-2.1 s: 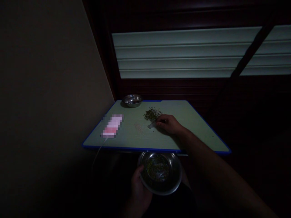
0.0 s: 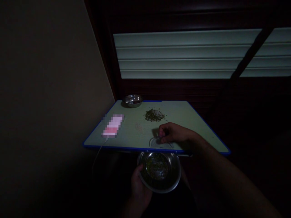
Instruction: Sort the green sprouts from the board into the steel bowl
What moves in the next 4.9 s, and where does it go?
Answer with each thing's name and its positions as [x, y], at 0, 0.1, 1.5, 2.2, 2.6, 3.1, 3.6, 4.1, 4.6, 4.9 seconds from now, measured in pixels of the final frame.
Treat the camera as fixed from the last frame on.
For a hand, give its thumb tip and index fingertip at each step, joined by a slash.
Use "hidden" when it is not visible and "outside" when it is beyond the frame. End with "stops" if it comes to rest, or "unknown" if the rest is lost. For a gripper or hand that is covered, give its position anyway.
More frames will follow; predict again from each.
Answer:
clear plastic scraper: [161, 144] [161, 145] [160, 121] [147, 122] [146, 133] [139, 125] [142, 118] [150, 119] [151, 121] [149, 122]
right hand: [161, 144]/[161, 138] [162, 146]/[162, 140] [161, 123]/[161, 124] [148, 124]/[148, 125] [149, 132]/[150, 133] [145, 123]/[145, 124] [145, 117]/[145, 118] [152, 120]/[151, 120] [154, 121]/[153, 122] [152, 121]/[150, 121]

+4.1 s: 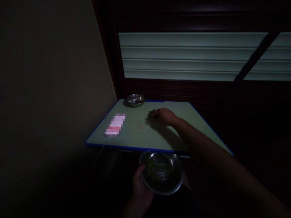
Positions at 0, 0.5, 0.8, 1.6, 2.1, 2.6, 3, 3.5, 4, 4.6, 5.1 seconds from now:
clear plastic scraper: [153, 119] [153, 121] [151, 122] [151, 121] [153, 124] [153, 124] [153, 125] [154, 125] [157, 127] [162, 132] [161, 144]
right hand: [155, 120]/[154, 120] [157, 121]/[156, 122] [154, 121]/[152, 121] [154, 120]/[152, 121] [156, 121]/[154, 121] [155, 123]/[153, 123] [156, 123]/[154, 124] [157, 123]/[154, 124] [160, 125]/[158, 126] [164, 130]/[161, 128] [160, 142]/[159, 140]

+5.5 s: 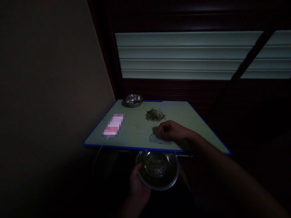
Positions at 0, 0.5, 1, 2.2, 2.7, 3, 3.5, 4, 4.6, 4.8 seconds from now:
clear plastic scraper: [159, 139] [160, 124] [164, 118] [163, 121] stops
right hand: [160, 136]/[159, 134] [165, 126]/[164, 125] [167, 120]/[165, 120] [166, 123]/[164, 124] [166, 124]/[165, 125] [166, 123]/[165, 124] [166, 125]/[165, 126] [165, 124]/[165, 126] [165, 122]/[164, 124] [164, 123]/[163, 124]

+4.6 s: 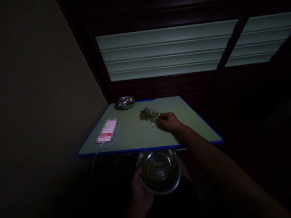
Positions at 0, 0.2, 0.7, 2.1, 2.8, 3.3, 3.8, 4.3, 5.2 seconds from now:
clear plastic scraper: [157, 120] [156, 120] [156, 121] [154, 122] [151, 121] [149, 122] [151, 126] [152, 128] [155, 139]
right hand: [159, 120]/[159, 122] [159, 120]/[158, 122] [158, 122]/[157, 123] [157, 121]/[156, 122] [154, 122]/[153, 118] [152, 120]/[148, 117] [153, 123]/[149, 121] [157, 126]/[154, 124] [156, 138]/[156, 135]

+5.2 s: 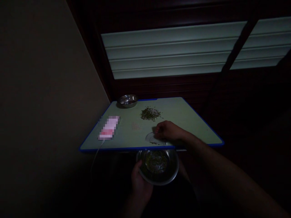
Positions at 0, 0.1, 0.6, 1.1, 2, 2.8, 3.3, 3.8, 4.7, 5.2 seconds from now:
clear plastic scraper: [156, 139] [155, 141] [152, 130] [166, 113] [158, 119] [164, 120] [163, 122] [163, 121] [161, 122] [159, 122]
right hand: [156, 138]/[157, 135] [156, 140]/[156, 137] [158, 132]/[158, 129] [169, 114]/[167, 112] [161, 119]/[159, 119] [167, 119]/[168, 120] [165, 122]/[168, 122] [166, 122]/[168, 122] [163, 122]/[164, 122] [161, 123]/[162, 123]

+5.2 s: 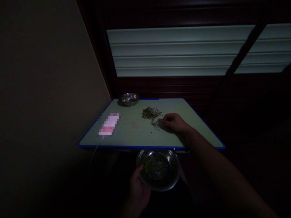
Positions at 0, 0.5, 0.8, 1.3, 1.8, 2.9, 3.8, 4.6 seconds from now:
clear plastic scraper: [161, 122] [158, 121] [156, 124] [155, 131] [157, 142] [164, 119] [161, 122] [161, 125]
right hand: [162, 123]/[163, 123] [160, 123]/[162, 123] [158, 124]/[160, 124] [156, 130]/[155, 129] [157, 139]/[158, 140] [166, 118]/[167, 120] [163, 121]/[165, 123] [163, 123]/[165, 124]

